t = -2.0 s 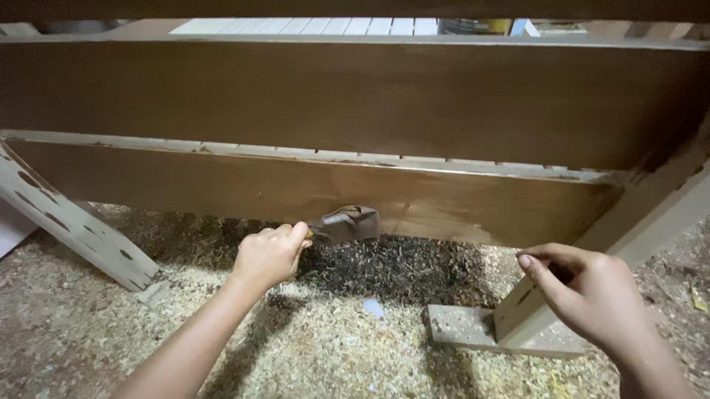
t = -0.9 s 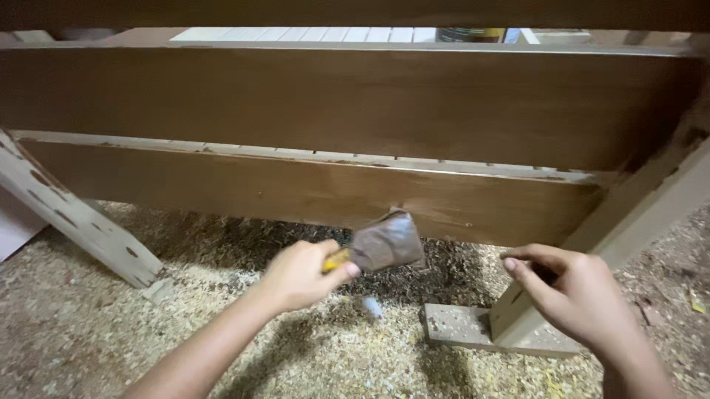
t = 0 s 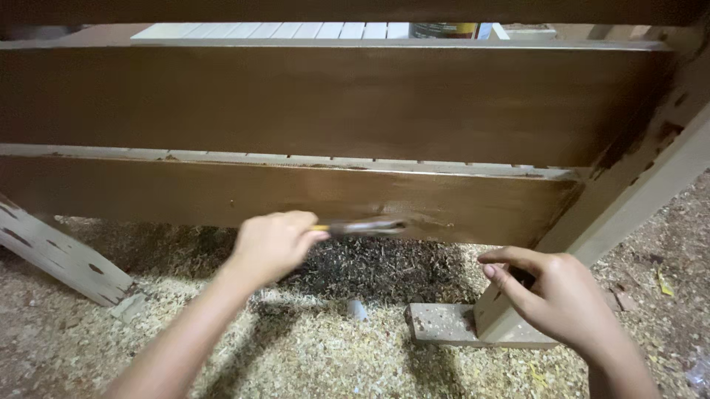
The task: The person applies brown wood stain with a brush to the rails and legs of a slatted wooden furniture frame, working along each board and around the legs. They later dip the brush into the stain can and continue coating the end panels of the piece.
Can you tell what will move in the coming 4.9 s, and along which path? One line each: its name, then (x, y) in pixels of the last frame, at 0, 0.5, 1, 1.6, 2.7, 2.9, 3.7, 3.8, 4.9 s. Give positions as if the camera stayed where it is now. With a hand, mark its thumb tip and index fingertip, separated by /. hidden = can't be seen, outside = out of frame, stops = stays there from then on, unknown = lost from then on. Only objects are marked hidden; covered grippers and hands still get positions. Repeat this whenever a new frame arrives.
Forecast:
cloth-wrapped brush with yellow handle: (349, 228) (442, 240) (365, 230) (361, 229) (335, 209) (333, 201) (391, 204) (417, 204) (497, 216)
left hand: (327, 233)/(307, 238) (418, 243)/(391, 242) (344, 242)/(323, 240) (340, 243)/(318, 238) (313, 223)/(289, 217) (313, 219)/(292, 212) (366, 221)/(342, 212) (385, 220)/(361, 209) (461, 233)/(436, 216)
right hand: (483, 270)/(479, 260) (492, 271)/(499, 262) (484, 272)/(482, 259) (504, 249)/(506, 211) (508, 244)/(512, 215) (516, 242)/(518, 215) (540, 234)/(544, 221) (540, 234)/(544, 221) (623, 254)/(623, 219)

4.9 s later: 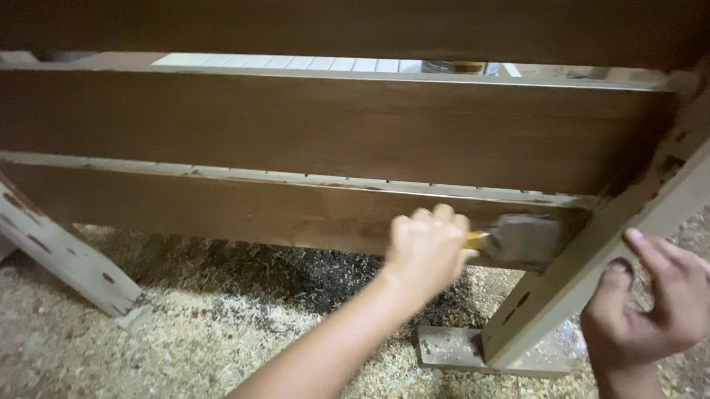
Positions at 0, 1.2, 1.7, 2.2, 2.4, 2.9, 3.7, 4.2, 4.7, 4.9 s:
cloth-wrapped brush with yellow handle: (506, 239) (515, 267) (516, 281) (492, 253) (423, 249) (445, 267) (359, 259) (379, 260) (513, 258) (437, 235)
left hand: (471, 255)/(446, 238) (477, 295)/(462, 294) (488, 305)/(459, 315) (462, 267)/(437, 273) (395, 265)/(377, 267) (418, 291)/(398, 296) (333, 279)/(313, 281) (352, 280)/(335, 287) (488, 270)/(460, 278) (405, 252)/(390, 255)
right hand: (632, 281)/(631, 246) (668, 281)/(657, 254) (670, 282)/(658, 257) (665, 282)/(655, 259) (660, 288)/(646, 265) (592, 268)/(619, 228) (609, 274)/(624, 241) (571, 266)/(584, 228) (607, 266)/(627, 223) (555, 252)/(586, 210)

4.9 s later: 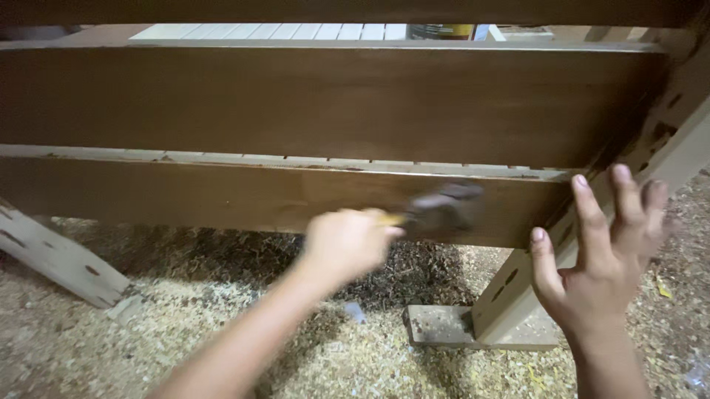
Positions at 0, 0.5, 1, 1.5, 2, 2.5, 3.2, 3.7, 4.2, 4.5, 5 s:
cloth-wrapped brush with yellow handle: (425, 214) (381, 206) (380, 205) (204, 226) (220, 182) (300, 157) (364, 225) (426, 228) (283, 227) (385, 217) (396, 208)
left hand: (392, 233)/(377, 236) (357, 226)/(340, 246) (350, 222)/(333, 225) (178, 256)/(178, 266) (216, 218)/(250, 215) (238, 231)/(247, 208) (219, 249)/(195, 218) (229, 246)/(213, 218) (241, 248)/(223, 216) (205, 247)/(188, 218) (214, 243)/(203, 219)
right hand: (545, 227)/(577, 182) (578, 240)/(619, 197) (609, 247)/(643, 206) (366, 269)/(349, 260) (275, 248)/(266, 233) (299, 220)/(309, 223) (393, 247)/(427, 252) (490, 254)/(435, 235) (313, 247)/(300, 226) (442, 250)/(395, 233) (438, 239)/(442, 218)

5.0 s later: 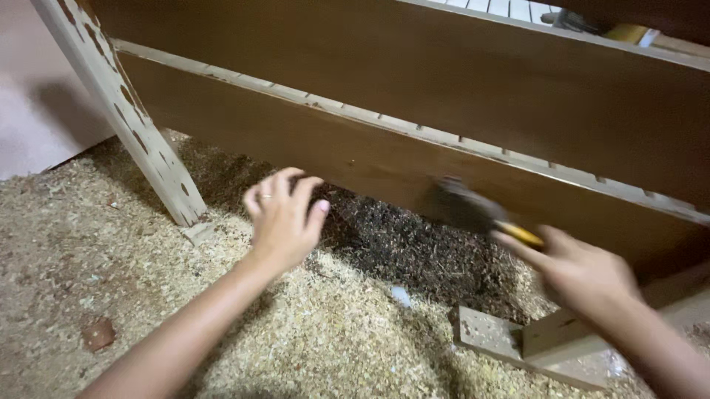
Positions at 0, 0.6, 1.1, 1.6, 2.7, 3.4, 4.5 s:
cloth-wrapped brush with yellow handle: (481, 216) (297, 151) (625, 279) (402, 167) (408, 157) (278, 113) (303, 167)
left hand: (322, 204)/(315, 181) (295, 171)/(282, 145) (316, 198)/(310, 181) (330, 203)/(324, 184) (308, 169)/(302, 156) (256, 129)/(246, 112) (298, 178)/(287, 160)
right hand: (520, 256)/(524, 237) (314, 184)/(311, 172) (648, 323)/(639, 291) (444, 219)/(411, 189) (450, 210)/(429, 193) (313, 160)/(313, 158) (333, 199)/(330, 194)

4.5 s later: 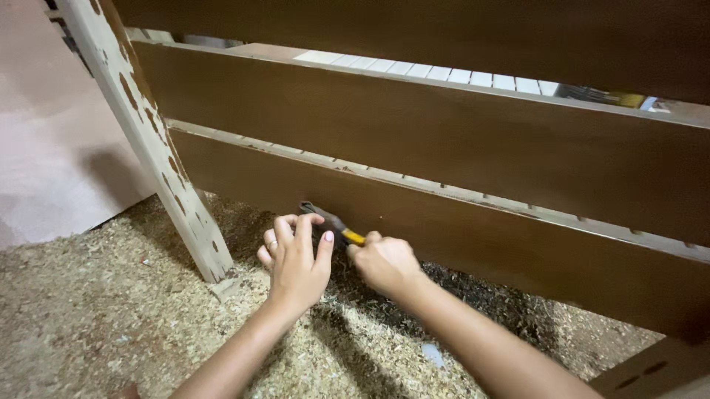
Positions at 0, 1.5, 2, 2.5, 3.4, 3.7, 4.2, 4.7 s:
cloth-wrapped brush with yellow handle: (331, 225) (337, 218) (670, 318) (679, 341) (516, 293) (572, 311) (644, 337) (653, 345)
left hand: (329, 238)/(318, 220) (319, 235)/(308, 218) (329, 258)/(317, 240) (447, 343)/(454, 336) (483, 316)/(464, 307) (543, 324)/(518, 310) (598, 338)/(584, 331) (595, 340)/(584, 339)
right hand: (361, 255)/(357, 250) (363, 251)/(365, 250) outside outside outside outside outside outside

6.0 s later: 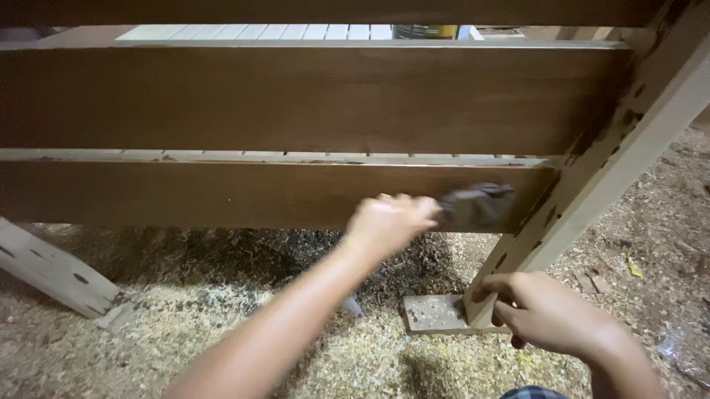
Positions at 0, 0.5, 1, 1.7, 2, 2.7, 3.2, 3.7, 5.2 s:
cloth-wrapped brush with yellow handle: (461, 209) (256, 200) (461, 198) (251, 194) (112, 196) (337, 215) (152, 212) (253, 226) (14, 226)
left hand: (431, 223)/(415, 211) (230, 219)/(211, 209) (434, 216)/(412, 208) (227, 208)/(212, 194) (84, 218)/(70, 216) (313, 223)/(297, 216) (126, 232)/(114, 228) (221, 253)/(212, 251) (13, 258)/outside
right hand: (500, 309)/(474, 306) (496, 316)/(465, 310) (485, 315)/(461, 312) (481, 313)/(455, 303) (479, 307)/(470, 301) (471, 321)/(458, 312) (477, 324)/(462, 313) (466, 336)/(448, 326) (386, 313)/(375, 311)

